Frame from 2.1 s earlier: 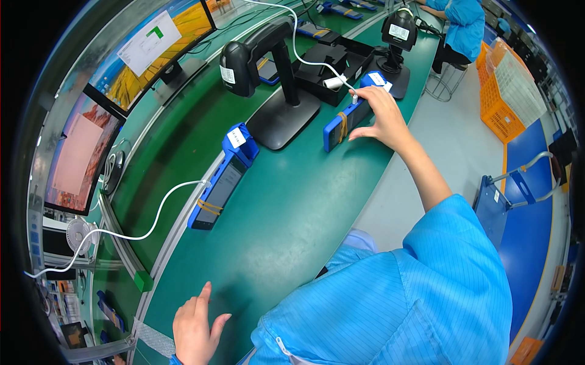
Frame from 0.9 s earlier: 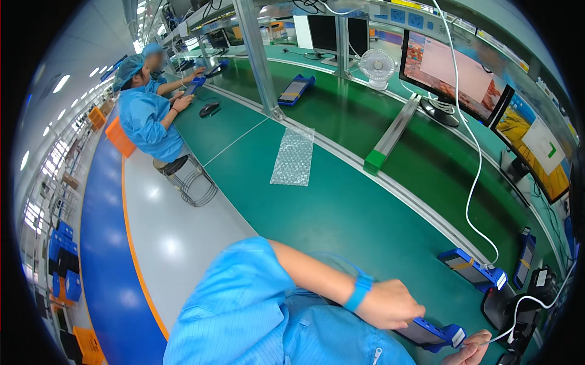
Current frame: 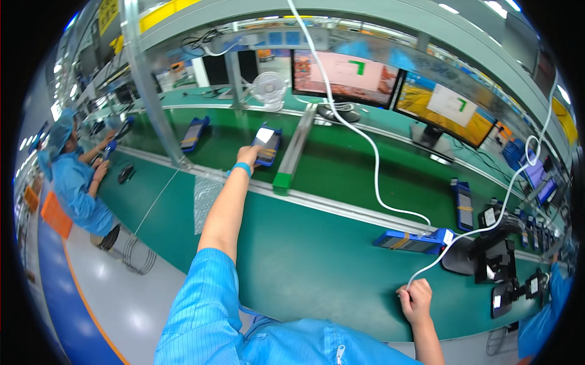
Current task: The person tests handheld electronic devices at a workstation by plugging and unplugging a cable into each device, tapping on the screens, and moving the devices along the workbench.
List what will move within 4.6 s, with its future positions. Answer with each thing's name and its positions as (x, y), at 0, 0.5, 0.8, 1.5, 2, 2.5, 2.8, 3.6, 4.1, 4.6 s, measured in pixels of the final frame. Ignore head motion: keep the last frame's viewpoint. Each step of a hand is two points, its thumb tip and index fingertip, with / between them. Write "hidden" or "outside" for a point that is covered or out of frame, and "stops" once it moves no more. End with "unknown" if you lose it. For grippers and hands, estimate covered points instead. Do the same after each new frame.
blue handheld terminal with rubber band: (266, 144) (250, 146) stops
white cable: (507, 196) (500, 182) (505, 192) (484, 194) (483, 189) (471, 215) (464, 216) (459, 205) (467, 209) (464, 221)
left hand: (261, 146)/(262, 148) (251, 193)/(249, 177) (252, 199)/(252, 188) (275, 213)/(275, 199) (224, 224)/(213, 211) (212, 216)/(210, 206) (208, 213)/(209, 204) (212, 204)/(213, 202) (213, 211)/(214, 204) (199, 199)/(195, 200)
right hand: (399, 291)/(401, 294) (367, 284)/(369, 280) (371, 281)/(373, 281) (387, 255)/(384, 252) (374, 269)/(372, 267) (371, 284)/(370, 283) (373, 283)/(372, 281) (371, 273)/(369, 272) (373, 276)/(370, 274) (376, 283)/(374, 281)

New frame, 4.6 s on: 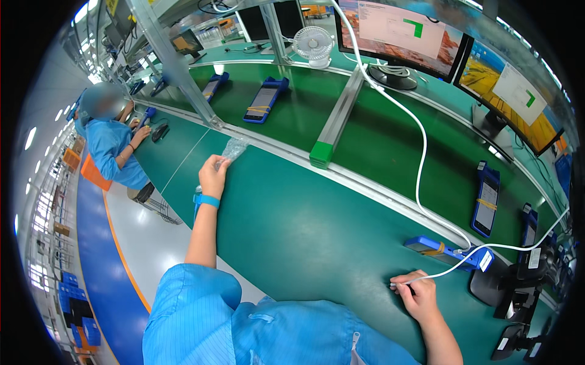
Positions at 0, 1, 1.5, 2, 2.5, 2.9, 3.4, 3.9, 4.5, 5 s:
blue handheld terminal with rubber band: (486, 200) (486, 200) (486, 200) (486, 200) (486, 200) (486, 200) (486, 200) (463, 185) (354, 190) (450, 301)
white cable: (507, 246) (486, 256) (487, 259) (489, 259) (518, 263) (510, 281) (505, 298) (500, 268) (518, 260) (528, 297)
clear bubble wrap bag: (225, 160) (182, 145) (194, 146) (203, 147) (226, 172) stops
left hand: (228, 161)/(223, 161) (163, 150)/(168, 156) (174, 147)/(177, 153) (182, 146)/(184, 151) (182, 145)/(175, 133) (399, 173)/(405, 162) (451, 190)/(459, 173) (445, 181)/(433, 160) (301, 186)/(302, 168) (399, 290)/(417, 282)
right hand: (395, 286)/(393, 283) (395, 298)/(393, 297) (395, 299)/(393, 297) (396, 298)/(393, 296) (407, 298)/(407, 291) (382, 315)/(384, 305) (381, 317)/(382, 311) (382, 310)/(384, 304) (438, 304)/(447, 298) (434, 328)/(447, 320)

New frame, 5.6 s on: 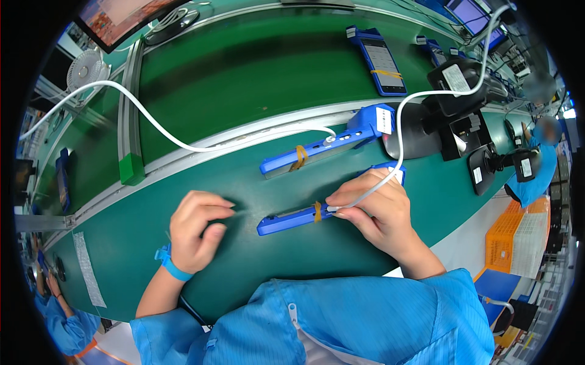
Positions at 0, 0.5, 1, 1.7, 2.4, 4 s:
blue handheld terminal with rubber band: (329, 145) (329, 145) (329, 145) (330, 140) (333, 139) (332, 233)
blue handheld terminal with rubber band: (324, 209) (320, 208) (348, 216) (410, 212) (402, 209) (451, 179)
white cable: (430, 92) (396, 84) (437, 96) (471, 97) (469, 38) (529, 92)
white cable: (160, 128) (160, 128) (160, 128) (160, 128) (160, 128) (101, 211)
left hand: (227, 225)/(227, 213) (194, 193)/(205, 201) (227, 195)/(225, 168) (272, 173)/(283, 136) (279, 171)/(287, 128) (279, 261)/(288, 242)
right hand: (331, 218)/(334, 206) (330, 217)/(328, 205) (345, 219)/(357, 216) (385, 230)/(397, 203) (358, 225)/(385, 193) (438, 223)/(479, 191)

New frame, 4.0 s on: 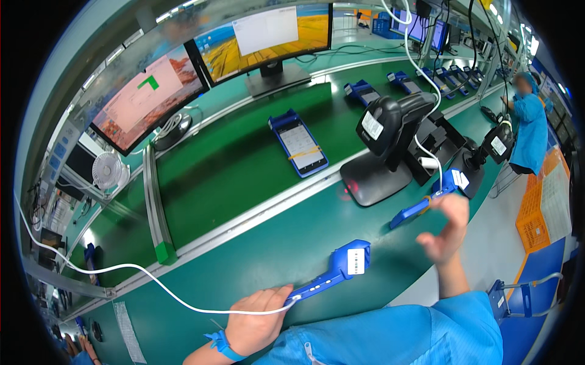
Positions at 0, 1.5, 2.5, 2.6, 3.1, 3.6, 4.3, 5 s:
blue handheld terminal with rubber band: (324, 278) (317, 284) (318, 286) (315, 286) (321, 285) (204, 310) (128, 217) (125, 229)
blue handheld terminal with rubber band: (298, 143) (298, 143) (268, 244) (272, 250) (265, 266) (265, 266) (261, 269) (271, 263)
white cable: (151, 276) (164, 279) (164, 276) (165, 273) (169, 278) (158, 251) (136, 244) (143, 236)
left hand: (288, 307)/(289, 289) (277, 165)/(257, 159) (235, 262)/(235, 247) (247, 273)/(247, 258) (306, 316)/(299, 297) (182, 341)/(174, 327) (126, 223)/(121, 224) (186, 235)/(180, 220)
right hand: (408, 245)/(435, 202) (304, 307)/(300, 297) (307, 305)/(300, 296) (308, 304)/(301, 295) (303, 305)/(307, 302) (276, 255)/(270, 252) (273, 268)/(266, 265) (278, 270)/(271, 263)

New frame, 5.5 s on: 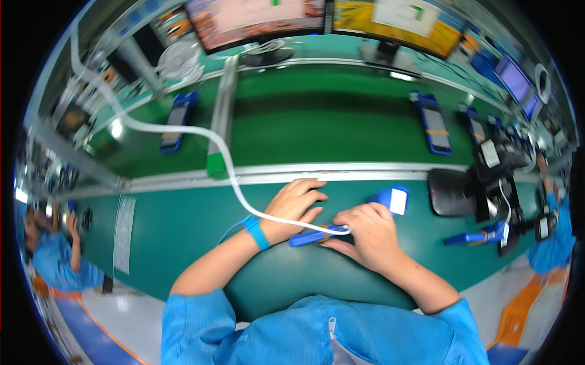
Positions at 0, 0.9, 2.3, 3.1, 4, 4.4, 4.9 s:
blue handheld terminal with rubber band: (346, 225) (413, 200) (414, 192) (388, 208) (387, 204) (385, 205) (384, 208)
blue handheld terminal with rubber band: (432, 123) (432, 123) (432, 123) (432, 123) (432, 123) (355, 110) (252, 195)
white cable: (215, 137) (279, 101) (343, 136) (306, 162) (296, 160) (295, 152) (296, 160)
left hand: (318, 211)/(323, 198) (313, 218)/(319, 203) (303, 214)/(313, 201) (328, 151)/(331, 139) (380, 124)/(361, 106) (358, 114)/(355, 103) (200, 221)/(195, 195)
right hand: (330, 240)/(340, 219) (392, 210)/(407, 197) (392, 204)/(409, 185) (365, 239)/(380, 195) (357, 238)/(379, 189) (364, 224)/(378, 193) (370, 217)/(378, 207)

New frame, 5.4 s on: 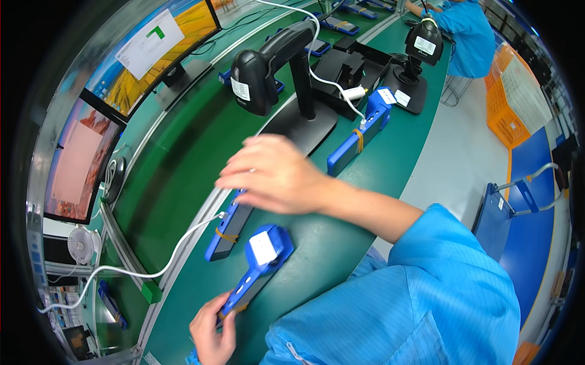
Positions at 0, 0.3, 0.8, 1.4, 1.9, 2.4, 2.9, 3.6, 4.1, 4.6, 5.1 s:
blue handheld terminal with rubber band: (359, 135) (359, 135) (358, 136) (341, 233) (267, 306) (125, 316) (124, 278) (112, 294) stops
blue handheld terminal with rubber band: (236, 214) (236, 214) (236, 214) (236, 214) (236, 214) (236, 214) (236, 214) (239, 207) (237, 202) (241, 201) (245, 196)
blue handheld terminal with rubber band: (254, 274) (276, 227) (272, 233) (272, 233) (272, 233) (278, 232) (283, 222) (281, 231) (276, 235) (382, 124) (386, 109)
white cable: (314, 38) (314, 38) (314, 38) (262, 113) (206, 154) (187, 161) (193, 113) (196, 142) (223, 113) (222, 63) (300, 9)
left hand: (231, 315)/(224, 298) (251, 268)/(250, 250) (269, 291)/(281, 288) (314, 282)/(310, 258) (253, 340)/(241, 319) (132, 334)/(129, 327) (124, 283)/(125, 285) (234, 250)/(220, 223) (232, 248)/(214, 221) (233, 250)/(216, 225) (236, 246)/(218, 220)
right hand: (240, 202)/(224, 184) (371, 125)/(371, 106) (354, 167)/(352, 113) (332, 242)/(341, 235) (271, 242)/(274, 238) (268, 244)/(259, 238) (268, 237)/(266, 233) (264, 250)/(259, 243) (266, 272)/(252, 244) (370, 140)/(380, 118) (375, 121)/(385, 102)

